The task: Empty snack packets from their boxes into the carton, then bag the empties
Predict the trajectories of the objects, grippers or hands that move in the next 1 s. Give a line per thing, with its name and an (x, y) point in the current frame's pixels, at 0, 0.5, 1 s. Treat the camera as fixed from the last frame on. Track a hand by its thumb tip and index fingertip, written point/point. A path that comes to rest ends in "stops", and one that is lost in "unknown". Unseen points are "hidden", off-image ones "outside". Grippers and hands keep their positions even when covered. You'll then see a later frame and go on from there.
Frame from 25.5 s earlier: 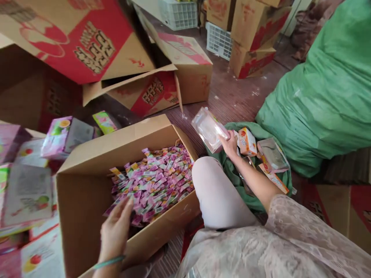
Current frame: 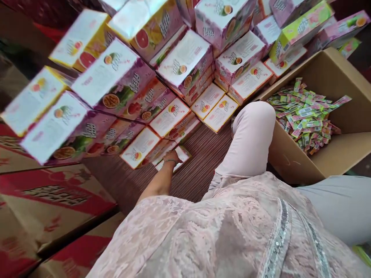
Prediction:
green and pink guava snack box: (173, 159) (173, 162) (187, 142)
left hand: (191, 158)/(181, 153) (190, 161)/(176, 150) (178, 134)/(176, 125)

